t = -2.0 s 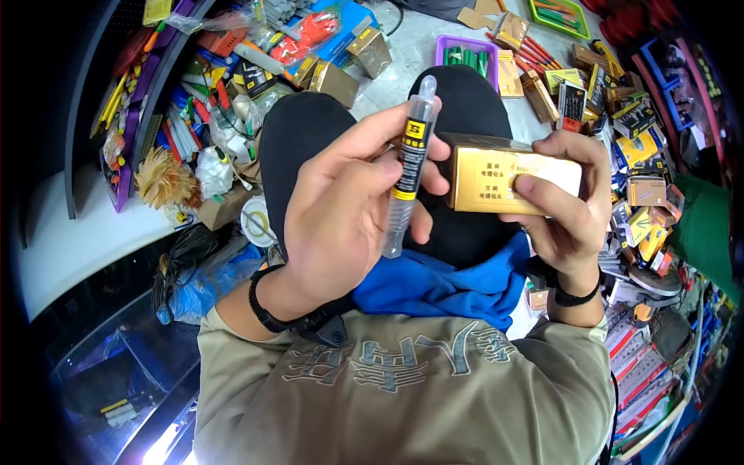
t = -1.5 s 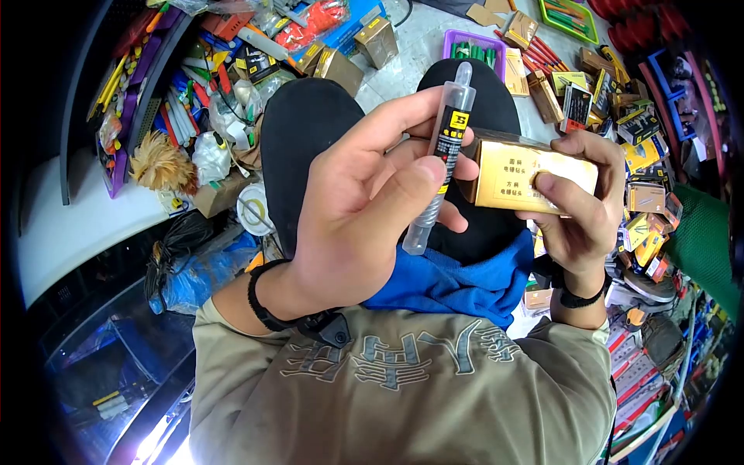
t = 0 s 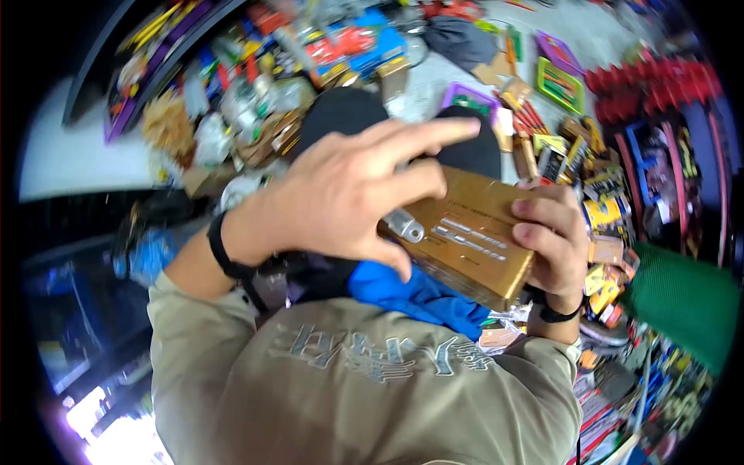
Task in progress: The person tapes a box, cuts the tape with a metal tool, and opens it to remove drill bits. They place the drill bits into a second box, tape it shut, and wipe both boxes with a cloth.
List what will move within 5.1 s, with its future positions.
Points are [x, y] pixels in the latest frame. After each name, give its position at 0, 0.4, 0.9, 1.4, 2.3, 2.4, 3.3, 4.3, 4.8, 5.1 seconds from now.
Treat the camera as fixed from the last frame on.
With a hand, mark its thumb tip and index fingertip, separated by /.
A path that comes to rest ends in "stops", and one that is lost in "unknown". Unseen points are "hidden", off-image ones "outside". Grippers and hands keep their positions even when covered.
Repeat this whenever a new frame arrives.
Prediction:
small gold drill bit box: [467, 235] [268, 221] [211, 214] [283, 209] [245, 240] [245, 218] [297, 175] [255, 229] [225, 276] [194, 218]
drill bit in clear plastic tube: [401, 223] [249, 251] hidden hidden [225, 246] hidden hidden hidden hidden [136, 273]
left hand: [406, 271]/[421, 183] [276, 261]/[230, 211] [223, 232]/[196, 232] [293, 232]/[270, 222] [254, 272]/[218, 235] [246, 245]/[216, 219] [299, 185]/[291, 175] [258, 242]/[241, 230] [232, 287]/[215, 280] [184, 255]/[154, 215]
right hand: [500, 240]/[510, 222] [327, 203]/[247, 173] [332, 212]/[299, 151] [381, 200]/[360, 136] [278, 219]/[238, 207] [278, 207]/[243, 188] [511, 122]/[515, 108] [515, 135]/[519, 123] [515, 114]/[515, 103] [422, 176]/[414, 92]

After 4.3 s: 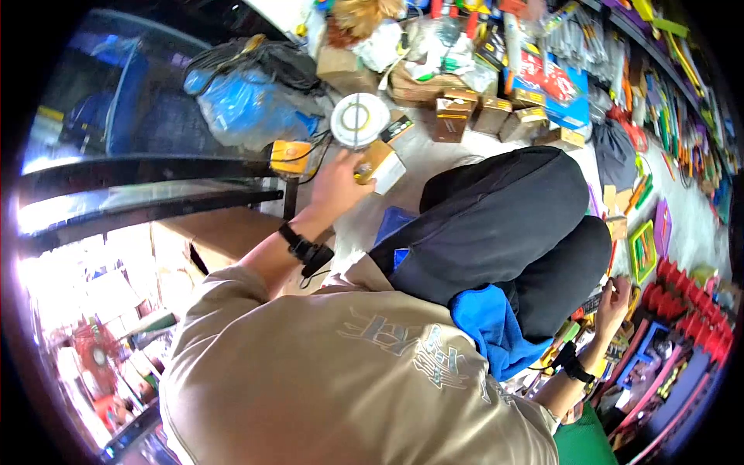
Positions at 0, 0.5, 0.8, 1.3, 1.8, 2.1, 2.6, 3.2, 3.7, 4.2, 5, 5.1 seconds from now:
small gold drill bit box: [379, 166] [317, 186] [460, 179] [650, 212] [549, 298] [517, 325] [469, 347] [526, 316] [464, 336] [469, 338] [480, 339] [473, 341]
drill bit in clear plastic tube: hidden hidden [283, 144] [639, 179] [581, 174] [612, 221] hidden hidden [576, 299] [566, 306] hidden hidden
left hand: [372, 181]/[363, 155] [316, 202]/[303, 181] [418, 209]/[455, 142] [659, 214]/[675, 195] [653, 177]/[639, 196] [669, 243]/[648, 253] [643, 335]/[616, 337] [639, 275]/[605, 282] [625, 335]/[599, 330] [620, 341]/[593, 336] [616, 334]/[585, 322] [614, 329]/[584, 316]
right hand: [611, 280]/[618, 274] [625, 271]/[630, 263] [602, 307]/[647, 267] [650, 229]/[669, 212] [549, 304]/[560, 301] [514, 332]/[524, 334] [467, 350]/[474, 355] [526, 325]/[535, 325] [460, 343]/[468, 347] [464, 343]/[475, 349] [491, 337]/[496, 345] [496, 336]/[501, 345]

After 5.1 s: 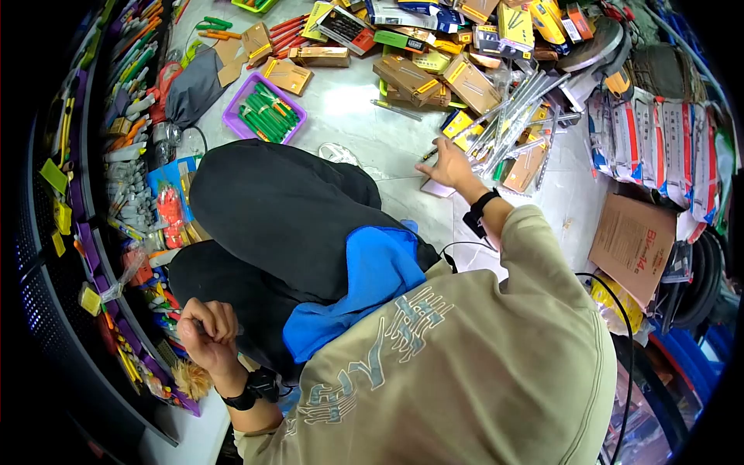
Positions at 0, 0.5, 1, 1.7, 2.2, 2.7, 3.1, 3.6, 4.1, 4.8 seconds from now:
small gold drill bit box: [437, 186] [421, 183] [395, 161] [398, 175] [398, 175] [398, 175] hidden hidden hidden hidden
drill bit in clear plastic tube: hidden hidden [220, 321] [225, 317] [275, 306] [293, 319] stops
brown hammer drill box: [409, 79] [409, 79] [409, 79] [409, 79] [398, 75] [225, 191] [199, 314] [206, 351] [198, 354] [194, 350]
blue cloth: [360, 285] [360, 285] [360, 285] [360, 285] [360, 285] [360, 285] [360, 285] [360, 285] [360, 285] [173, 276]
left hand: [178, 319]/[209, 329] [177, 307]/[207, 319] [173, 307]/[203, 319] [176, 289]/[210, 297] [266, 306]/[257, 276] [238, 316]/[154, 264] [228, 358]/[154, 325] [177, 369]/[191, 287] [177, 353]/[172, 305] [179, 334]/[182, 279]
right hand: [418, 165]/[435, 143] [432, 187]/[427, 177] [402, 182]/[395, 174] [403, 92]/[429, 73] [402, 95]/[424, 66] [279, 191]/[194, 127] [229, 313]/[132, 310] [187, 393]/[136, 375] [184, 388]/[142, 372] [140, 433]/[116, 400]

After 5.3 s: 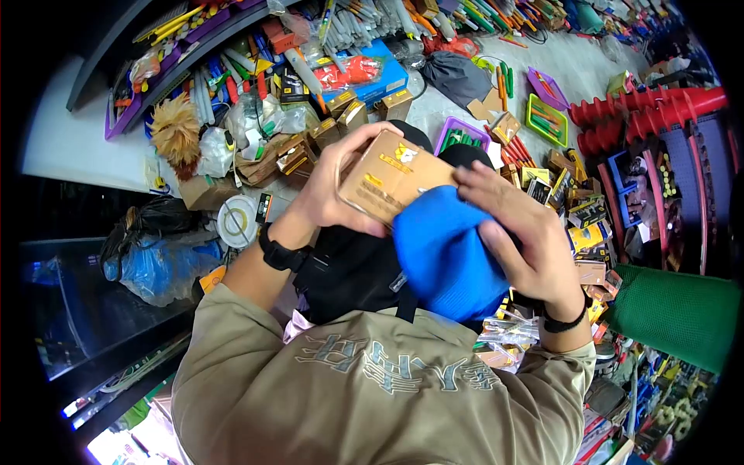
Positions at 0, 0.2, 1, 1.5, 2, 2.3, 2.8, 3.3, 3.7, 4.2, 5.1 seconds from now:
brown hammer drill box: [398, 180] [398, 191] [327, 207] [308, 273] [293, 255] [295, 259] [304, 280] [357, 278] [337, 277] [326, 272] [286, 285]
brown hammer drill box: hidden hidden hidden hidden [271, 261] [276, 262] [231, 250] [267, 235] [274, 240] [278, 248] [263, 283]
blue cloth: [451, 253] [453, 217] [460, 281] stops
left hand: [384, 230]/[401, 131] [417, 241]/[415, 134] [256, 215]/[263, 155] [254, 256]/[281, 220] [282, 274]/[261, 261] [277, 272]/[266, 261] [237, 265]/[212, 248] [267, 256]/[228, 266] [275, 252]/[263, 246] [281, 257]/[273, 254] [265, 298]/[247, 270]
right hand: [476, 228]/[465, 189] [460, 191]/[461, 149] [434, 280]/[425, 197] [323, 296]/[309, 248] [308, 267]/[288, 235] [310, 269]/[294, 239] [324, 292]/[307, 255] [377, 290]/[364, 255] [360, 287]/[339, 261] [348, 283]/[325, 257] [289, 280]/[267, 256]

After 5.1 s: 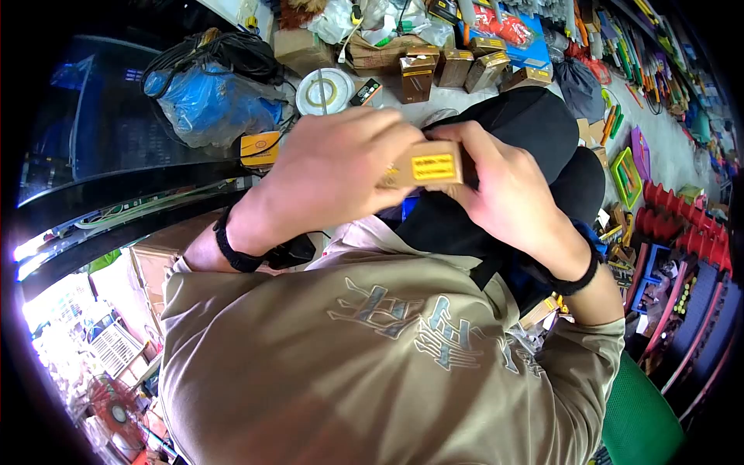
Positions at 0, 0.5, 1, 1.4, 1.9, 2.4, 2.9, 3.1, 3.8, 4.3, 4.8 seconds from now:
drill bit in clear plastic tube: hidden hidden hidden hidden hidden hidden [548, 200] [549, 213] [574, 227] [615, 251] [617, 235]
brown hammer drill box: [436, 180] [384, 149] [364, 153] [364, 151] [320, 162] [314, 138] [318, 138] hidden hidden hidden hidden
brown hammer drill box: [418, 164] [373, 138] [354, 138] [355, 140] [311, 151] [304, 130] [307, 127] hidden hidden hidden hidden
blue cloth: [537, 264] [537, 264] [537, 264] [537, 264] [537, 264] [537, 264] [537, 264] [537, 264] [541, 281] [536, 271] [536, 271]
left hand: [402, 182]/[412, 137] [376, 151]/[365, 133] [364, 162]/[353, 141] [364, 161]/[353, 128] [324, 169]/[308, 137] [322, 148]/[299, 119] [326, 132]/[301, 105] [333, 99]/[309, 78] [575, 239]/[565, 234] [619, 259]/[594, 248] [621, 237]/[597, 231]
right hand: [444, 177]/[446, 138] [506, 178]/[519, 129] [553, 212]/[566, 180] [532, 230]/[540, 199] [531, 222]/[523, 204] [521, 213]/[515, 198] [540, 212]/[553, 205] [542, 225]/[555, 222] [592, 300]/[611, 283] [597, 274]/[595, 271] [536, 307]/[545, 325]

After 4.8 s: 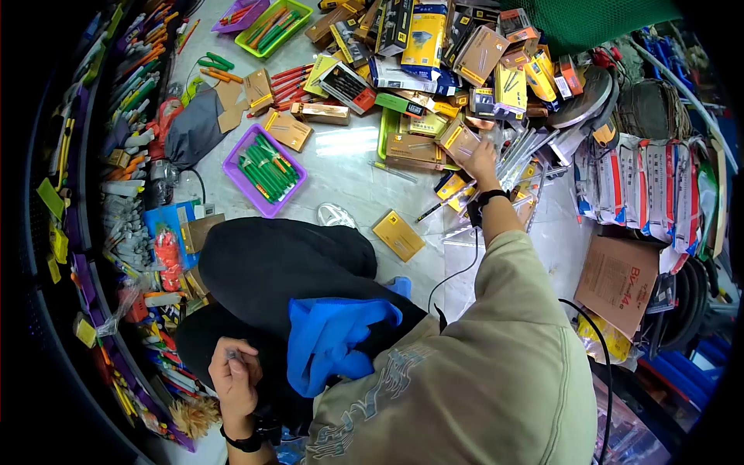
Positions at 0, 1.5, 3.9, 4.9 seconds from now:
drill bit in clear plastic tube: [234, 356] [215, 392] hidden hidden
long brown hammer drill box: [462, 144] [171, 408] [158, 404] [160, 399]
blue cloth: [335, 339] [335, 339] [200, 360] [137, 291]
left hand: [231, 355]/[250, 350] [222, 425]/[179, 333] [177, 369]/[163, 328] [152, 376]/[160, 325]
right hand: [458, 153]/[485, 132] [216, 401]/[189, 299] [219, 422]/[178, 422] [127, 371]/[112, 306]

